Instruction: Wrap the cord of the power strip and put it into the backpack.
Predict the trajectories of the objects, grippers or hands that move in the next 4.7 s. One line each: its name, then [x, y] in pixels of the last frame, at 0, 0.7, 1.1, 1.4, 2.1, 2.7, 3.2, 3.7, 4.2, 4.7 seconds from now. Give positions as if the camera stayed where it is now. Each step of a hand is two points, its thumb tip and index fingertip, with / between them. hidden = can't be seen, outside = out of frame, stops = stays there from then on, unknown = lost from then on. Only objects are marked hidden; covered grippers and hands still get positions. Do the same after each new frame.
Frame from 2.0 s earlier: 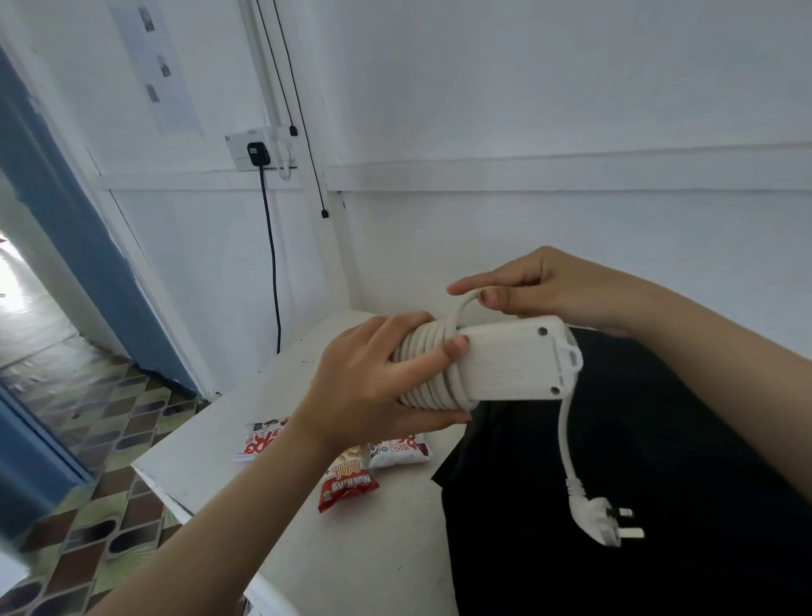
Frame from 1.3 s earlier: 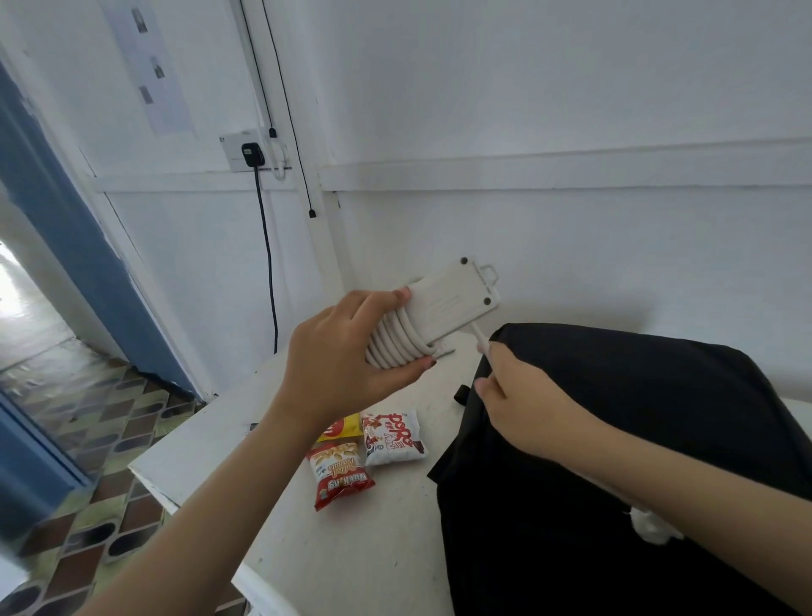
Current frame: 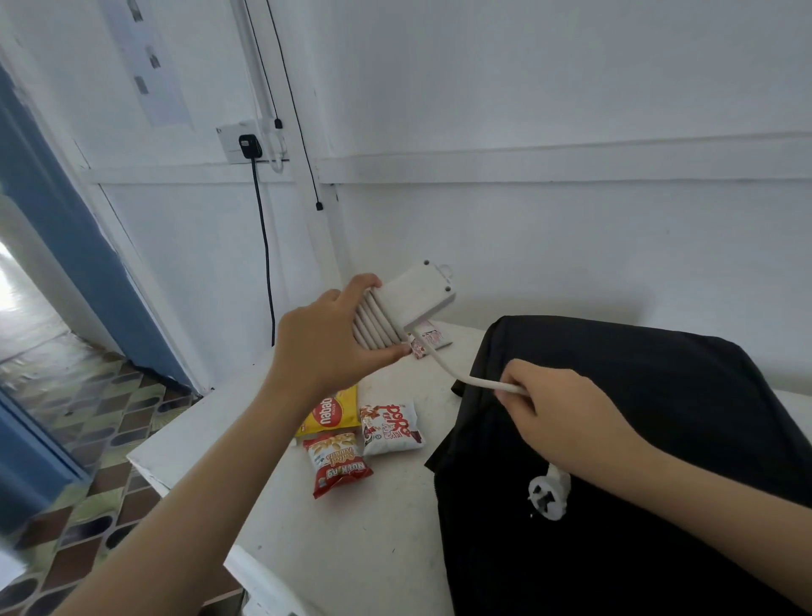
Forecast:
white power strip with cord: [381, 315] [368, 318] [369, 320] [400, 336] [473, 364] [460, 350] [459, 343] [465, 349] [473, 406] [484, 440]
left hand: [417, 344]/[381, 282] [391, 345]/[360, 285] [395, 347]/[364, 289] [424, 361]/[397, 297] [488, 394]/[478, 325] [473, 393]/[469, 318] [484, 377]/[467, 310] [493, 380]/[470, 318] [497, 440]/[492, 347] [504, 495]/[498, 364]
right hand: [490, 382]/[503, 398] [504, 370]/[522, 411] [475, 417]/[512, 425] [456, 455]/[480, 460] [510, 256]/[503, 275] [523, 371]/[536, 378] [550, 424]/[555, 399] [523, 407]/[543, 411] [522, 460]/[506, 368] [514, 478]/[486, 390]

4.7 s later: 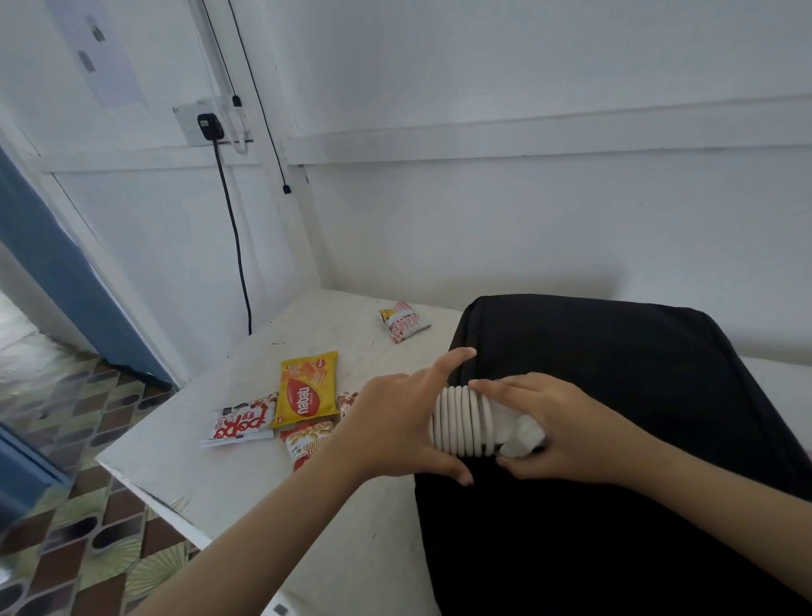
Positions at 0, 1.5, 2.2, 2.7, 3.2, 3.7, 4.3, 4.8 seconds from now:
white power strip with cord: [459, 422] [451, 438] [449, 429] [446, 436] [465, 406] [639, 397] outside outside
black backpack: [609, 483] [609, 483] [609, 483] [609, 483] [609, 483] [609, 483] [609, 483] [560, 465]
left hand: [480, 476]/[472, 345] [414, 481]/[403, 412] [403, 468]/[393, 406] [412, 468]/[401, 409] [413, 421]/[422, 360] [509, 436]/[526, 394] [528, 519]/[564, 477] [499, 543]/[529, 463]
right hand: [490, 458]/[461, 372] [478, 468]/[454, 390] [472, 470]/[449, 382] [469, 478]/[446, 382] [484, 453]/[478, 362] [638, 452]/[681, 370] outside outside

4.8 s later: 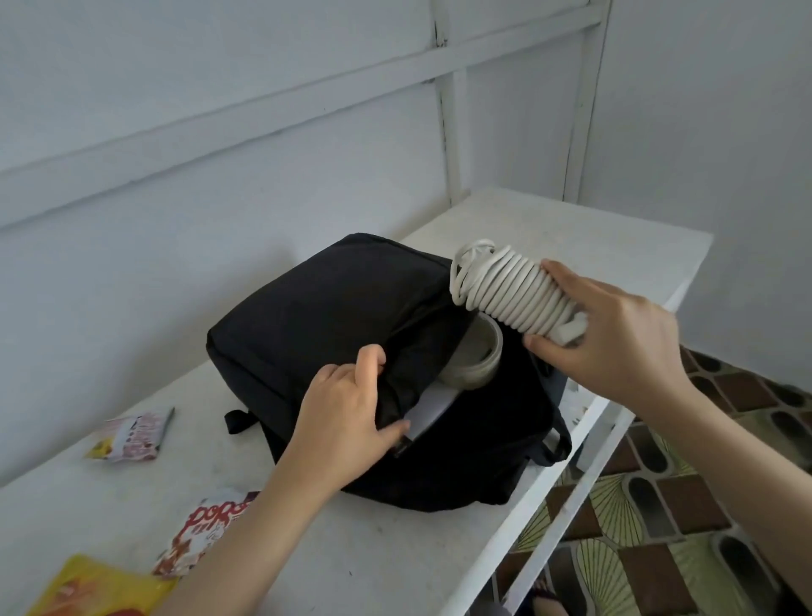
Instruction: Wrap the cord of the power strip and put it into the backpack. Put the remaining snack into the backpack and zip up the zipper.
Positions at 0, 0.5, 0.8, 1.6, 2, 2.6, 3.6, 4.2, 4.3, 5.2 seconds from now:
white power strip with cord: [518, 292] [492, 310] [488, 318] [470, 361] [446, 394] [366, 388] [365, 389] [395, 417] hidden hidden
black backpack: [387, 368] [388, 365] [389, 367] [384, 367] [385, 365] [387, 366] [383, 369] [363, 370] [383, 382] [383, 382]
white Popo snack packet: [203, 531] [203, 531] [203, 531] [203, 531] [203, 531] [203, 531] [203, 531] [203, 531] [203, 531] [197, 552]
red and orange snack packet: [209, 612] [209, 612] [209, 612] [209, 612] [209, 612] [209, 612] [209, 612] [209, 612] [209, 612] outside
left hand: [416, 433]/[386, 368] [339, 335]/[318, 295] [345, 373]/[374, 317] [354, 346]/[347, 284] [334, 345]/[344, 279] [319, 329]/[340, 262] [330, 348]/[348, 274] [320, 339]/[334, 321] [374, 372]/[371, 339] [193, 578]/[201, 553]
right hand: [526, 338]/[546, 259] [505, 355]/[516, 277] [504, 364]/[514, 285] [485, 410]/[492, 331] [464, 438]/[461, 355] [371, 405]/[404, 355] [373, 408]/[404, 344] [452, 397]/[486, 307] [476, 369]/[489, 298] [253, 564]/[229, 530]

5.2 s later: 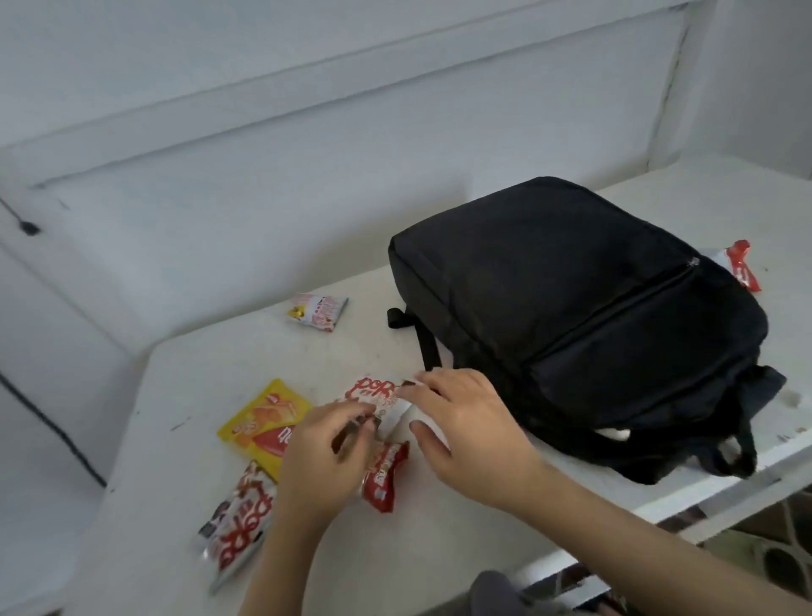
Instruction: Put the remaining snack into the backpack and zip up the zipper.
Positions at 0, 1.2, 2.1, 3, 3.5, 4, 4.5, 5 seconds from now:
black backpack: [577, 324] [577, 324] [595, 321] [578, 337] [563, 336] [539, 347] [530, 350] [534, 352]
white Popo snack packet: [381, 403] [605, 239] [722, 232] [688, 252] hidden hidden hidden [661, 226]
red and orange snack packet: [378, 470] [493, 240] [610, 185] [610, 185] [610, 185] [610, 185] [527, 215] [673, 155]
left hand: [374, 421]/[378, 407] [481, 257]/[469, 218] [598, 279]/[605, 285] [597, 199]/[586, 212] [598, 185]/[590, 199] [587, 287]/[587, 277] [558, 305]/[565, 300] [549, 197]/[563, 193]
right hand: [418, 430]/[402, 398] [603, 266]/[612, 251] [709, 262]/[718, 246] [643, 302]/[611, 284] [581, 264]/[566, 228] [660, 244]/[632, 249] [524, 214]/[514, 201] [659, 164]/[675, 153]

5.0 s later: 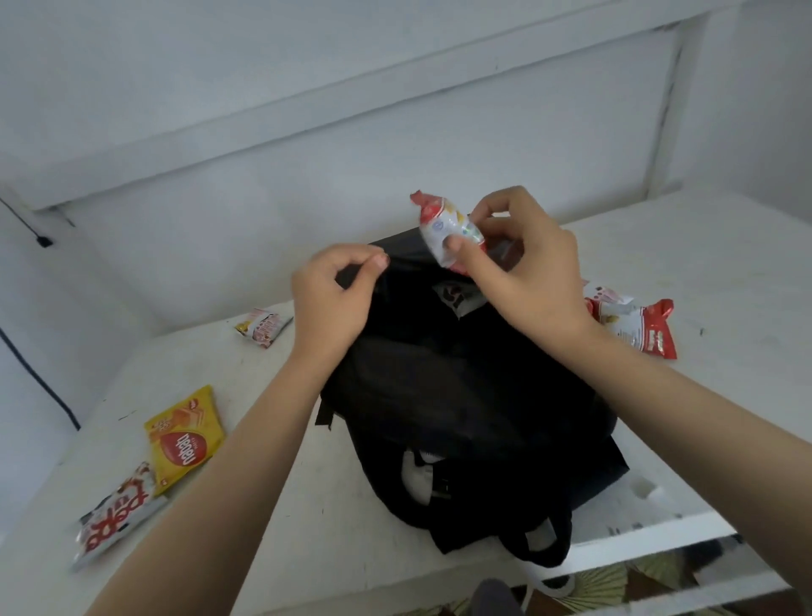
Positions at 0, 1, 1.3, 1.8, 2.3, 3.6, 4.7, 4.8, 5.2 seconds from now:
black backpack: [469, 387] [464, 371] [474, 370] [493, 352] [493, 352] [493, 352] [451, 380] [452, 380] [456, 384]
red and orange snack packet: [448, 232] [386, 285] [417, 296] stops
pink, white and yellow snack packet: [263, 326] [263, 326] [263, 326] [263, 326] [248, 329] [344, 232] [479, 314] [458, 340] [412, 357]
white Popo snack packet: [118, 513] [118, 513] [118, 513] [118, 513] [109, 507] [218, 325] [412, 243] stops
left hand: [380, 256]/[388, 254] [370, 247]/[374, 251] [377, 291]/[384, 288] [234, 421]/[247, 417] [138, 526]/[136, 485] [265, 334]/[265, 301] [388, 335]/[394, 325] [377, 311]/[383, 298] [371, 283]/[375, 264]
right hand: [453, 236]/[475, 225] [395, 317]/[387, 278] [401, 383]/[389, 355] [269, 388]/[268, 385] [245, 344]/[248, 327] [339, 232]/[341, 221] [512, 326]/[497, 302] [497, 359]/[481, 341] [436, 370]/[410, 337]

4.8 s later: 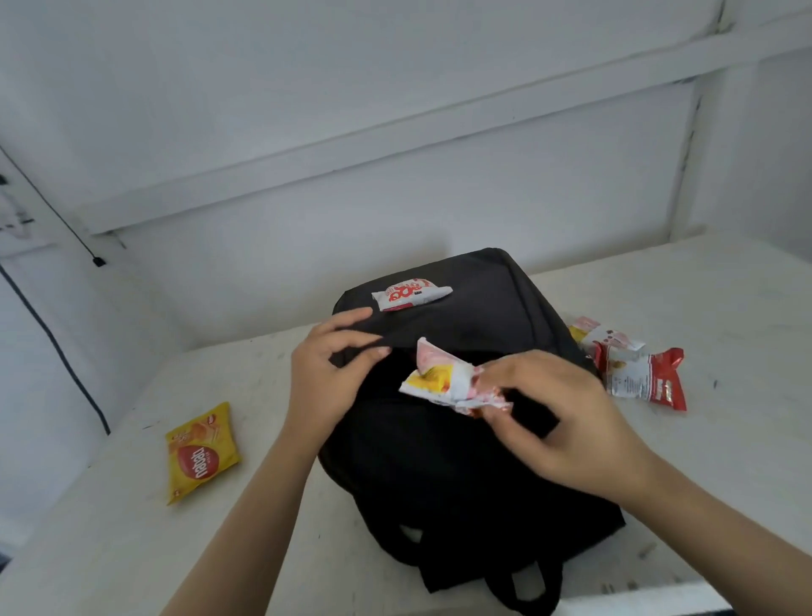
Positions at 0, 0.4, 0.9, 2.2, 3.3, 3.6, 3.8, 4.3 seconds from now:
pink, white and yellow snack packet: [450, 381] [408, 395] [376, 373] hidden [396, 373] stops
white Popo snack packet: [410, 295] [410, 295] [410, 295] [390, 298] [456, 389] [462, 383] [445, 345] [448, 329]
left hand: [382, 345]/[386, 335] [376, 320]/[379, 303] [377, 328]/[382, 317] [401, 400]/[403, 387] [414, 285]/[414, 278] [411, 290]/[414, 278] [413, 291]/[414, 278] [412, 300]/[415, 287]
right hand: [488, 402]/[473, 383] [432, 407]/[410, 373] [392, 411]/[384, 360] [392, 305]/[397, 301] [486, 406]/[475, 391] [426, 436]/[422, 382] [420, 387]/[421, 342] [425, 386]/[453, 359]

